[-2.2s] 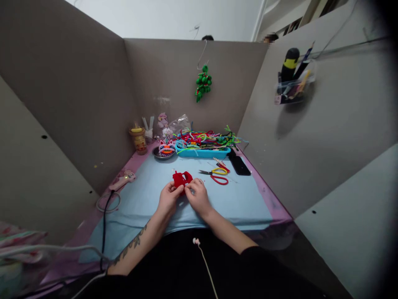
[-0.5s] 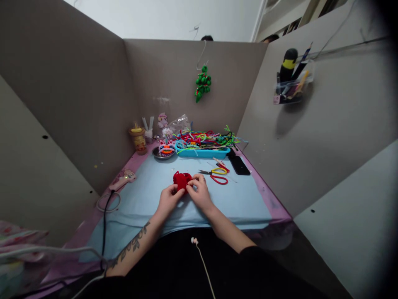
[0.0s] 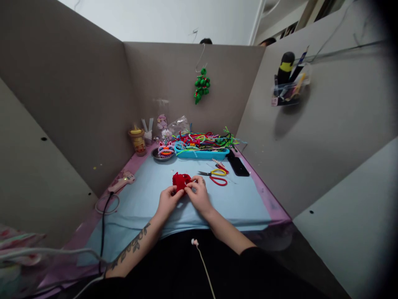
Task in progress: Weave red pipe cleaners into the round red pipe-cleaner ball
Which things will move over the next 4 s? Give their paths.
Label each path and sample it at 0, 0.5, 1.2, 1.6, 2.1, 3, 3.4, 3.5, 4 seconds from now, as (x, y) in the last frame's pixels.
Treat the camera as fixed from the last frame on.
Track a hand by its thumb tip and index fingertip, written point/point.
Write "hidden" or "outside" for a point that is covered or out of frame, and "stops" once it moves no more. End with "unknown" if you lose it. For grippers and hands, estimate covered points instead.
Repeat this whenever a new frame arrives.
left hand: (185, 190)/(183, 192) (185, 191)/(182, 186) (184, 191)/(182, 187) (183, 190)/(180, 186) (183, 191)/(179, 185) (185, 193)/(180, 189) (187, 194)/(183, 187) (187, 194)/(183, 187) (183, 189)/(178, 184)
right hand: (187, 187)/(186, 189) (188, 189)/(186, 190) (187, 191)/(187, 194) (186, 188)/(184, 190) (186, 190)/(186, 193) (190, 182)/(188, 181) stops

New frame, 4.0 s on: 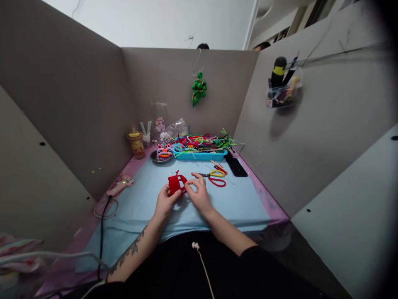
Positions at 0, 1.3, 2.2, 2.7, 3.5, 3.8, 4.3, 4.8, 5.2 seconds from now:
left hand: (182, 191)/(177, 187) (175, 185)/(174, 183) (176, 186)/(175, 186) (174, 185)/(174, 185) (183, 197)/(179, 189) (181, 196)/(177, 188) (181, 197)/(177, 188) (182, 195)/(176, 187) (178, 191)/(173, 186)
right hand: (187, 186)/(185, 185) (186, 191)/(181, 189) (181, 195)/(178, 192) (181, 196)/(177, 197) (191, 186)/(186, 186) (187, 189)/(182, 190) (185, 195)/(182, 194) (183, 200)/(179, 191) (181, 198)/(179, 190)

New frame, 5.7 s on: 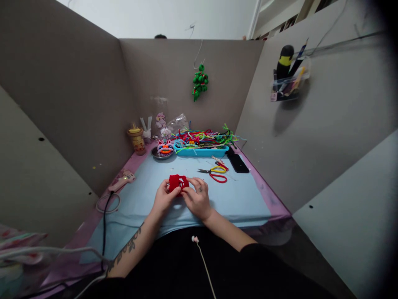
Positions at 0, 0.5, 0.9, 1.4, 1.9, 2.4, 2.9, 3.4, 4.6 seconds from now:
left hand: (182, 187)/(175, 182) (182, 187)/(176, 179) (176, 184)/(171, 178) (176, 185)/(178, 179) (183, 190)/(181, 184) (181, 187)/(179, 182) (185, 190)/(180, 185) (182, 186)/(180, 182) (174, 181)/(177, 181)
right hand: (184, 192)/(182, 191) (185, 188)/(184, 191) (183, 194)/(180, 195) (188, 187)/(184, 186) (186, 187)/(184, 190) (189, 186)/(183, 187) (184, 188)/(182, 190) (190, 180)/(189, 178) (185, 188)/(182, 189)

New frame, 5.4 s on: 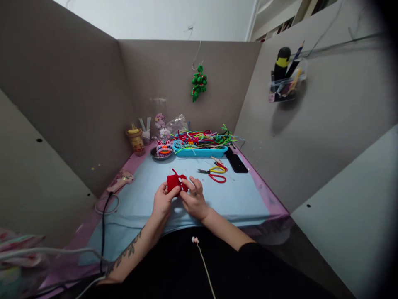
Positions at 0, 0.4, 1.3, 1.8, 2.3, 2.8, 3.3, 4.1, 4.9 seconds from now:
red pipe-cleaner ball: (177, 184) (175, 182) (181, 185) (179, 185) (178, 185) (185, 179) (187, 177) (181, 180) (182, 187)
left hand: (180, 187)/(174, 182) (179, 187)/(175, 183) (186, 195)/(183, 191) (185, 194)/(180, 188) (185, 193)/(179, 186) (171, 186)/(172, 180) (178, 188)/(178, 180) (188, 191)/(187, 188) (181, 183)/(183, 182)
right hand: (182, 195)/(178, 193) (186, 190)/(183, 185) (186, 181)/(186, 183) (184, 184)/(184, 188) (184, 184)/(183, 188) (196, 173)/(191, 173) (195, 183)/(192, 184) (192, 182)/(188, 181) (188, 188)/(183, 188)

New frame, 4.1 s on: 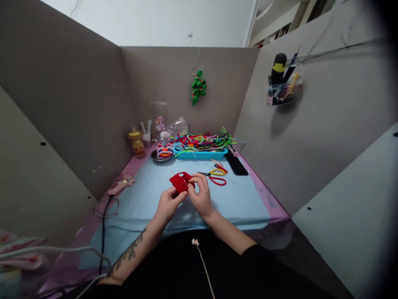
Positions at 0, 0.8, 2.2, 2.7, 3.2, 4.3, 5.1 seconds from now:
left hand: (188, 193)/(188, 190) (181, 186)/(183, 184) (180, 188)/(181, 186) (180, 190)/(181, 189) (182, 190)/(181, 186) (172, 181)/(176, 176) (177, 186)/(179, 183)
right hand: (192, 184)/(189, 184) (188, 190)/(184, 191) (184, 191)/(182, 189) (183, 194)/(181, 193) (185, 186)/(184, 188) (188, 191)/(185, 189) unknown

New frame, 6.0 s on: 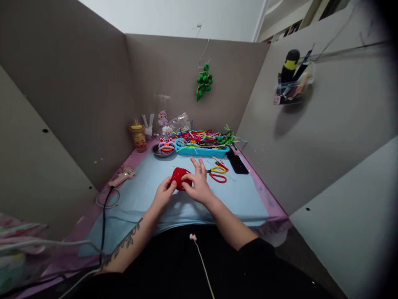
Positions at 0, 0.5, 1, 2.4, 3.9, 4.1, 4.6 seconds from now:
left hand: (178, 181)/(179, 182) (181, 182)/(181, 183) (179, 180)/(179, 182) (182, 184)/(182, 181) (183, 187)/(178, 177) (186, 189)/(175, 170) (185, 188)/(178, 172)
right hand: (185, 183)/(181, 181) (182, 184)/(185, 188) (184, 181)/(183, 183) (188, 183)/(187, 181) (188, 187)/(187, 188) stops

